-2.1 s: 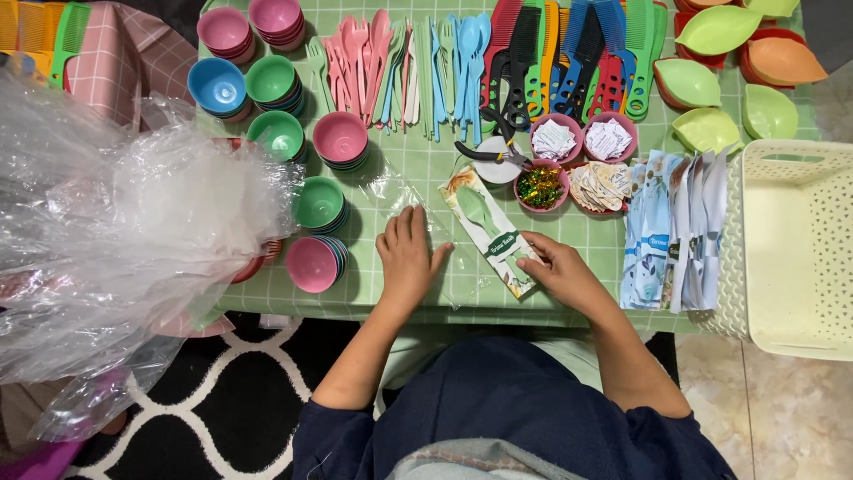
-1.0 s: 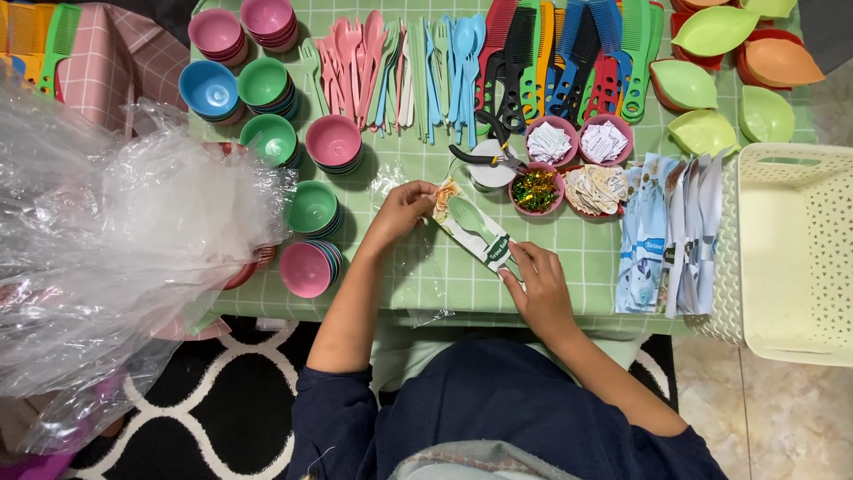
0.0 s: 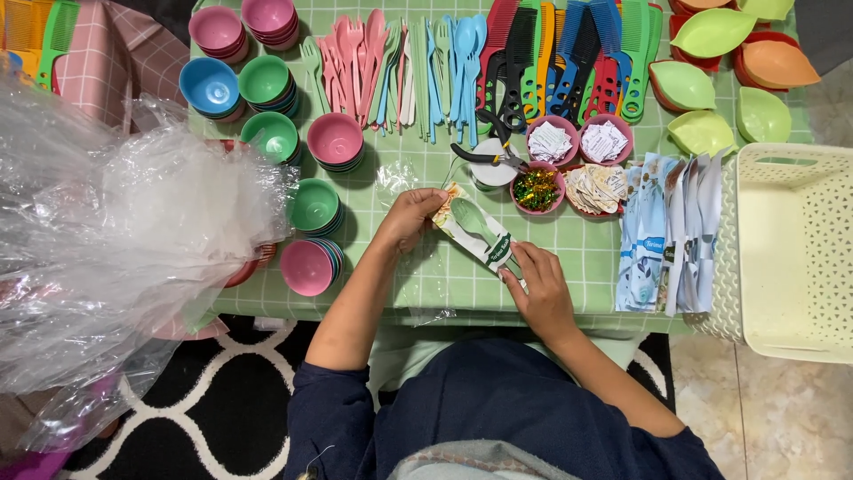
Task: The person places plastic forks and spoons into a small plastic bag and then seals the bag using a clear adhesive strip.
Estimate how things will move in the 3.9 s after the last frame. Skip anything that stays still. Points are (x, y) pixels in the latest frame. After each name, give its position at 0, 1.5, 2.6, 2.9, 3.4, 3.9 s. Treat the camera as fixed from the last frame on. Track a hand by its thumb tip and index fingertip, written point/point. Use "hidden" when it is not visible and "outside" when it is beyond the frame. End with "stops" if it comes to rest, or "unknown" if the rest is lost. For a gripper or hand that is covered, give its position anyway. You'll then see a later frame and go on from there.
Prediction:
floral card with green spoon and fork: (481, 237) (451, 221) (425, 219) (421, 219) (413, 218) (413, 219)
left hand: (446, 196)/(451, 199) (463, 230)/(450, 200) (452, 232)/(449, 209) (443, 233)/(444, 211) (429, 231)/(432, 205) (429, 232)/(434, 209)
right hand: (500, 270)/(511, 246) (493, 258)/(498, 230) (472, 266)/(475, 246) (504, 192)/(503, 181) (438, 60)/(434, 64) (423, 61)/(435, 31)

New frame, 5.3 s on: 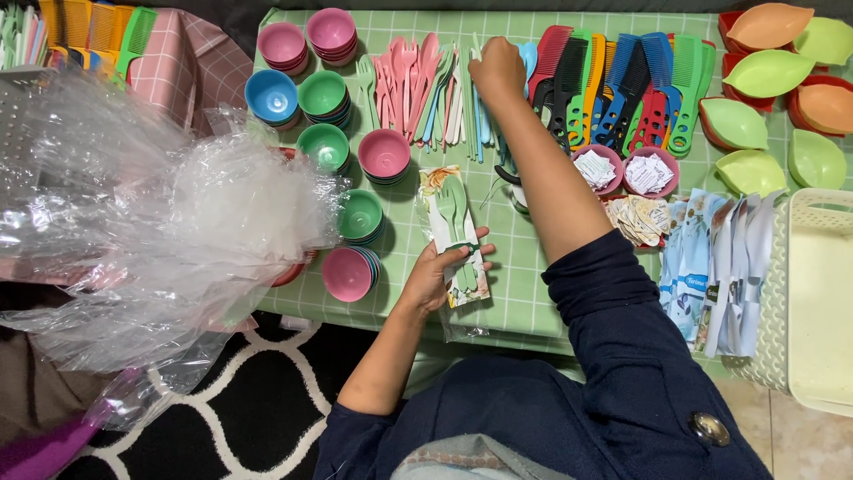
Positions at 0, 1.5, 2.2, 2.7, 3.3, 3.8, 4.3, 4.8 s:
floral card with green spoon and fork: (453, 236) (468, 238) (471, 240) (471, 241) (472, 244) (476, 244) (467, 212) (475, 217)
pale green chopsticks: (476, 100) (469, 174) (468, 181) (462, 202) (459, 235) (466, 249) (461, 217) (466, 218)
left hand: (469, 249)/(476, 230) (444, 224)/(486, 221) (454, 229)/(495, 234) (458, 228)/(497, 237) (480, 249)/(487, 235) (479, 243)/(492, 236) (472, 210)/(483, 196) (479, 219)/(494, 203)
right hand: (480, 65)/(489, 67) (462, 138)/(483, 150) (461, 170)/(462, 129) (455, 191)/(450, 154) (459, 174)/(451, 162) (460, 190)/(448, 180) (473, 307)/(479, 269) (488, 295)/(486, 285)

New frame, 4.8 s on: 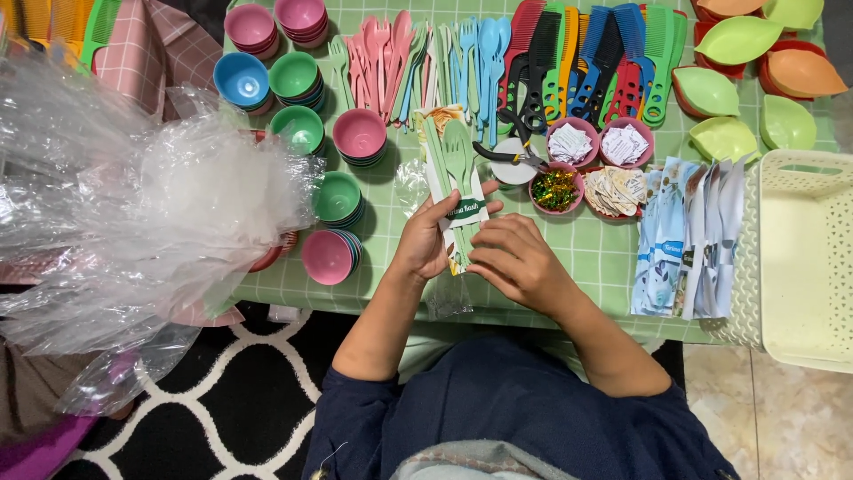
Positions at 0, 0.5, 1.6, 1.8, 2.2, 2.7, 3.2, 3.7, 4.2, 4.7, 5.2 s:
floral card with green spoon and fork: (453, 189) (491, 220) (530, 223) (529, 227) (533, 226) (531, 227) (564, 193) (586, 146) (621, 53) stops
pale green chopsticks: (444, 191) (480, 222) (522, 221) (522, 225) (525, 224) (523, 226) (554, 191) (575, 143) (607, 52) stops
small clear plastic bag: (429, 239) (429, 239) (429, 239) (429, 239) (429, 239) (429, 239) (434, 238) (430, 248) (488, 236) (496, 218) (492, 210)
left hand: (458, 193)/(472, 176) (498, 223)/(516, 221) (515, 279)/(517, 253) (511, 280)/(515, 257) (503, 266)/(518, 252) (499, 268)/(515, 255) (415, 186)/(394, 181) (418, 195)/(391, 162) (496, 169)/(492, 142) (502, 151)/(499, 126) (493, 148)/(493, 127)
right hand: (469, 266)/(465, 255) (518, 215)/(528, 176) (526, 205)/(545, 177) (528, 211)/(529, 191) (521, 211)/(528, 194) (516, 215)/(523, 197) (553, 178)/(569, 160) (580, 132)/(598, 118) (634, 28)/(655, 16) (638, 25)/(664, 15) (627, 26)/(647, 13)

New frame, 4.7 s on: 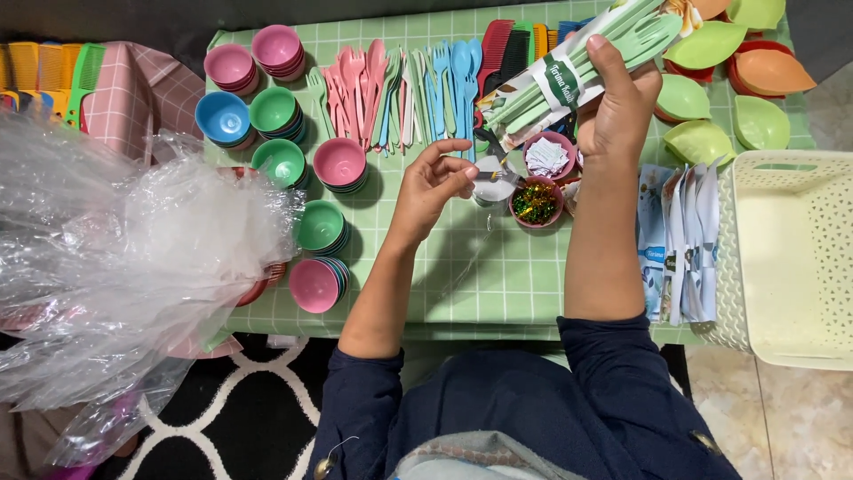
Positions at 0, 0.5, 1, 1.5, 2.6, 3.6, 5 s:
floral card with green spoon and fork: (584, 68) (579, 71) (569, 93) (572, 113) (556, 129) (553, 134) (548, 124)
pale green chopsticks: (572, 68) (565, 69) (558, 91) (563, 113) (547, 130) (544, 135) (539, 125)
left hand: (472, 171)/(469, 147) (465, 168)/(464, 148) (464, 173)/(460, 162) (465, 177)/(467, 164) (480, 184)/(487, 167) (483, 195)/(490, 199) (476, 186)/(485, 183)
right hand: (592, 43)/(618, 31) (581, 46)/(601, 31) (568, 76)/(592, 62) (580, 102)/(598, 81) (554, 117)/(570, 97) (543, 117)/(567, 98) (534, 119)/(568, 85)

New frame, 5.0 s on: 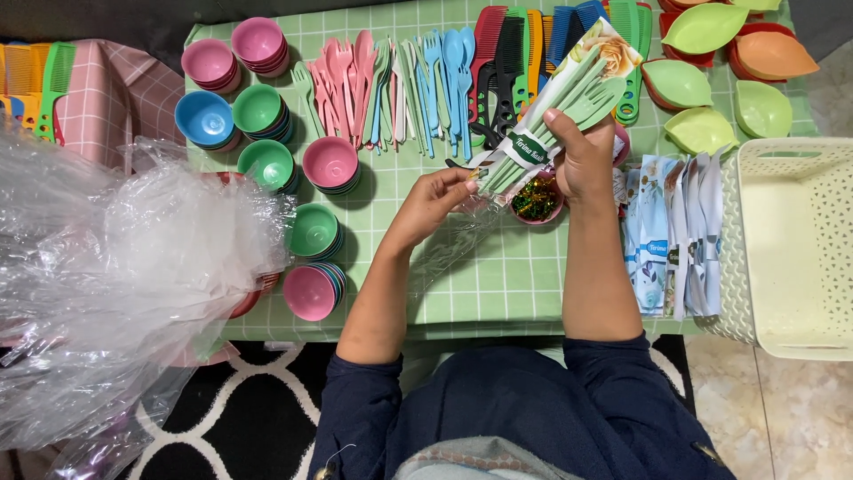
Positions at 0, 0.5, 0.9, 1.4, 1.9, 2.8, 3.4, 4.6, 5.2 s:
floral card with green spoon and fork: (549, 117) (542, 125) (542, 126) (535, 138) (501, 114) (489, 147) (484, 161) (468, 185) (470, 197)
pale green chopsticks: (540, 119) (531, 125) (532, 127) (522, 145) (491, 124) (478, 179) (474, 225) (465, 243) (462, 255)
small clear plastic bag: (449, 244) (449, 246) (457, 248) (493, 273) (480, 260) (475, 260) (475, 256) (467, 250) (468, 250)
left hand: (475, 183)/(483, 180) (476, 200)/(487, 173) (482, 218)/(490, 173) (499, 244)/(504, 191) (490, 191)/(484, 191) (487, 204)/(493, 188) (485, 209)/(497, 181) (466, 177)/(481, 177) (483, 197)/(494, 179)
right hand: (534, 113)/(569, 75) (514, 117)/(544, 83) (529, 121)/(557, 84) (524, 138)/(541, 101) (487, 121)/(495, 90) (497, 117)/(506, 85) (489, 127)/(495, 103) (477, 134)/(473, 111) (481, 124)/(488, 123)

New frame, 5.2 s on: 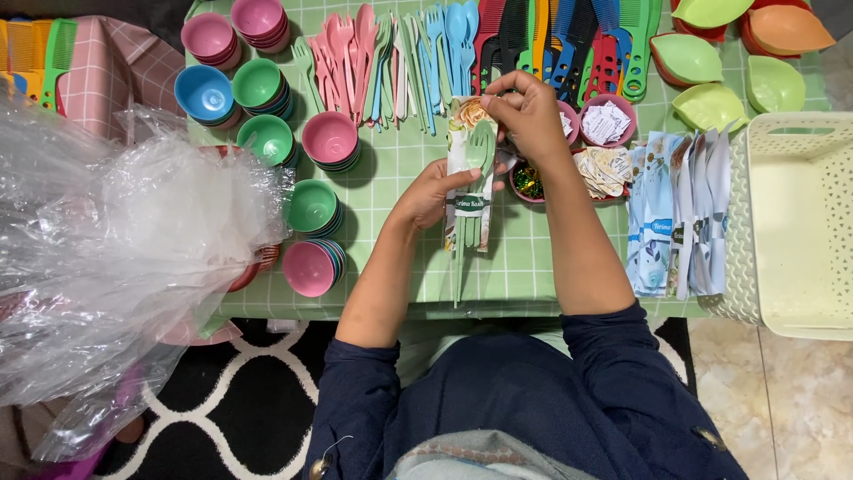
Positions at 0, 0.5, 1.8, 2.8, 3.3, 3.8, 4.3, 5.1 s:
floral card with green spoon and fork: (469, 175) (478, 181) (474, 181) (412, 148) (413, 127) (420, 135) (411, 135) (421, 138)
pale green chopsticks: (461, 233) (461, 239) (459, 239) (449, 218) (456, 200) (463, 207) (457, 207) (453, 192)
small clear plastic bag: (467, 228) (469, 228) (466, 227) (445, 207) (453, 192) (459, 195) (451, 194) (453, 185)
left hand: (482, 174)/(494, 156) (488, 182)/(503, 168) (486, 184)/(499, 174) (409, 125)/(417, 119) (420, 119)/(396, 87) (338, 81)/(363, 58) (386, 120)/(436, 104) (454, 155)/(462, 131)
right hand: (481, 98)/(488, 97) (465, 104)/(466, 101) (446, 90)/(475, 109) (509, 253)/(523, 211) (502, 263)/(499, 257) (506, 267)/(503, 261) (501, 262)/(499, 256) (499, 250)/(496, 245)

